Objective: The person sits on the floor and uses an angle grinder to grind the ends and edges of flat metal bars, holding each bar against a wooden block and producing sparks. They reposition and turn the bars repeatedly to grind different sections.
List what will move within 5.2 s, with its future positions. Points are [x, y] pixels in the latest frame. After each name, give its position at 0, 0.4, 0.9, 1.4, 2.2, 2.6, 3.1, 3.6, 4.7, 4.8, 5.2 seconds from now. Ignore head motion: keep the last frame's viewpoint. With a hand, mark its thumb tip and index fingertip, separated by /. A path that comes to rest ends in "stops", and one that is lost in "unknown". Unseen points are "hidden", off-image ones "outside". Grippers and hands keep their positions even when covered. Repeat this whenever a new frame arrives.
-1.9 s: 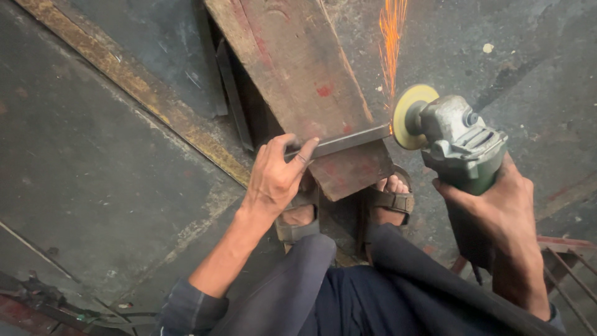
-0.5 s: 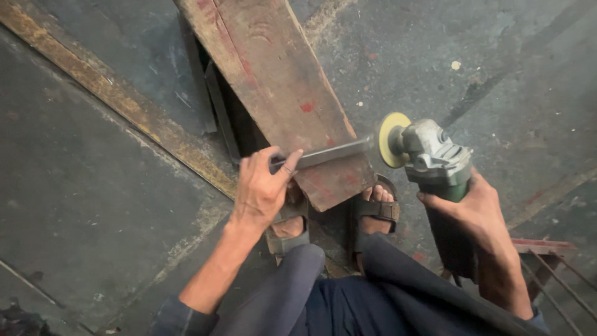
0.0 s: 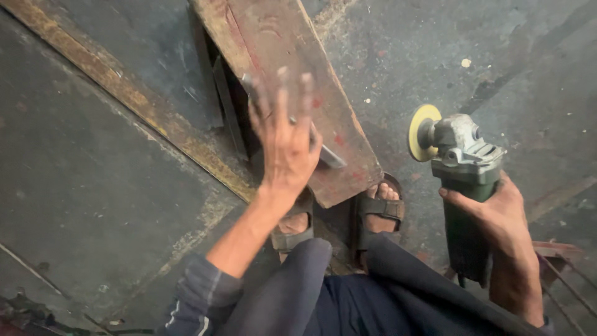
dark metal bar: [297, 126] [318, 117] [334, 148] [334, 156] [333, 160] [334, 159] [335, 159] stops
left hand: [316, 124]/[308, 74] [321, 136]/[310, 102] [334, 156]/[338, 135] [337, 164]/[345, 142] [339, 166]/[347, 143] stops
right hand: [445, 193]/[464, 170] [449, 192]/[471, 170] [440, 189]/[465, 163] [434, 188]/[471, 157] [432, 191]/[468, 159] [433, 191]/[467, 161] [434, 189]/[472, 159] [435, 188]/[474, 157] [435, 184]/[474, 154] [435, 188]/[470, 158] [438, 182]/[472, 150]

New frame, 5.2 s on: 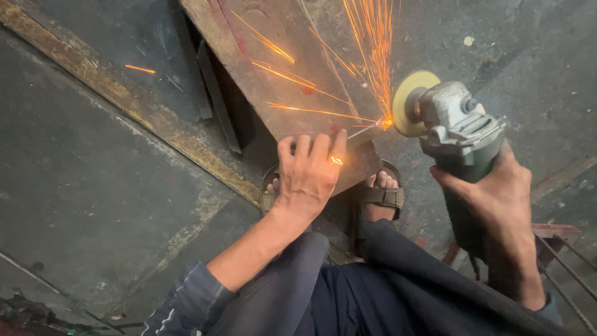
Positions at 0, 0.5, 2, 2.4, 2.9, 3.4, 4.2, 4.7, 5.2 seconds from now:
angle grinder with yellow disc: [464, 145] [462, 144] [456, 163] [454, 166] [450, 170] [471, 161] [516, 170] [527, 174] [531, 158]
dark metal bar: [195, 63] [195, 63] [195, 63] [195, 63] [195, 63] [195, 63] [195, 63] [182, 67] [181, 89]
left hand: [332, 157]/[341, 131] [330, 156]/[338, 132] [332, 160]/[340, 134] [331, 159]/[341, 131] [328, 156]/[337, 130] [255, 0]/outside [193, 65]/[154, 43] [191, 71]/[148, 37] [187, 111]/[196, 111]
right hand: [435, 167]/[471, 133] [437, 167]/[468, 134] [437, 184]/[458, 159] [437, 189]/[455, 163] [436, 191]/[455, 167] [453, 182]/[468, 160] [580, 169]/[516, 137] [594, 176]/[534, 138] [570, 173]/[523, 138]

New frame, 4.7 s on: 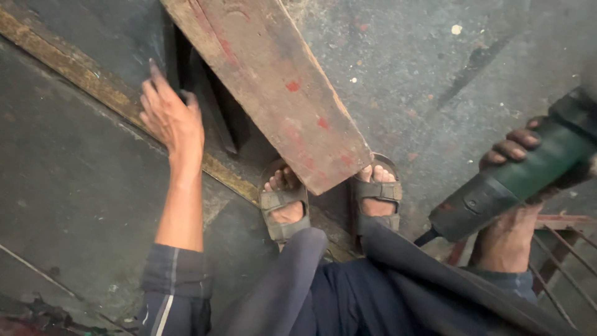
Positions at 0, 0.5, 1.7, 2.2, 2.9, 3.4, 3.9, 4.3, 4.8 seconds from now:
angle grinder with yellow disc: [532, 163] [535, 147] [436, 135] [427, 136] [424, 140] stops
dark metal bar: [175, 73] [177, 95] [302, 125] [307, 136] [307, 144] stops
left hand: [188, 78]/[146, 47] [186, 117]/[195, 116] [268, 144]/[268, 160] [281, 155]/[284, 167] [279, 163]/[277, 173] stops
right hand: outside/[536, 126] [577, 160]/[526, 127] [412, 158]/[439, 128] [405, 158]/[436, 125] [405, 165]/[436, 132] [405, 170]/[436, 136] [408, 167]/[444, 131] [409, 166]/[445, 133] [408, 168]/[439, 134]

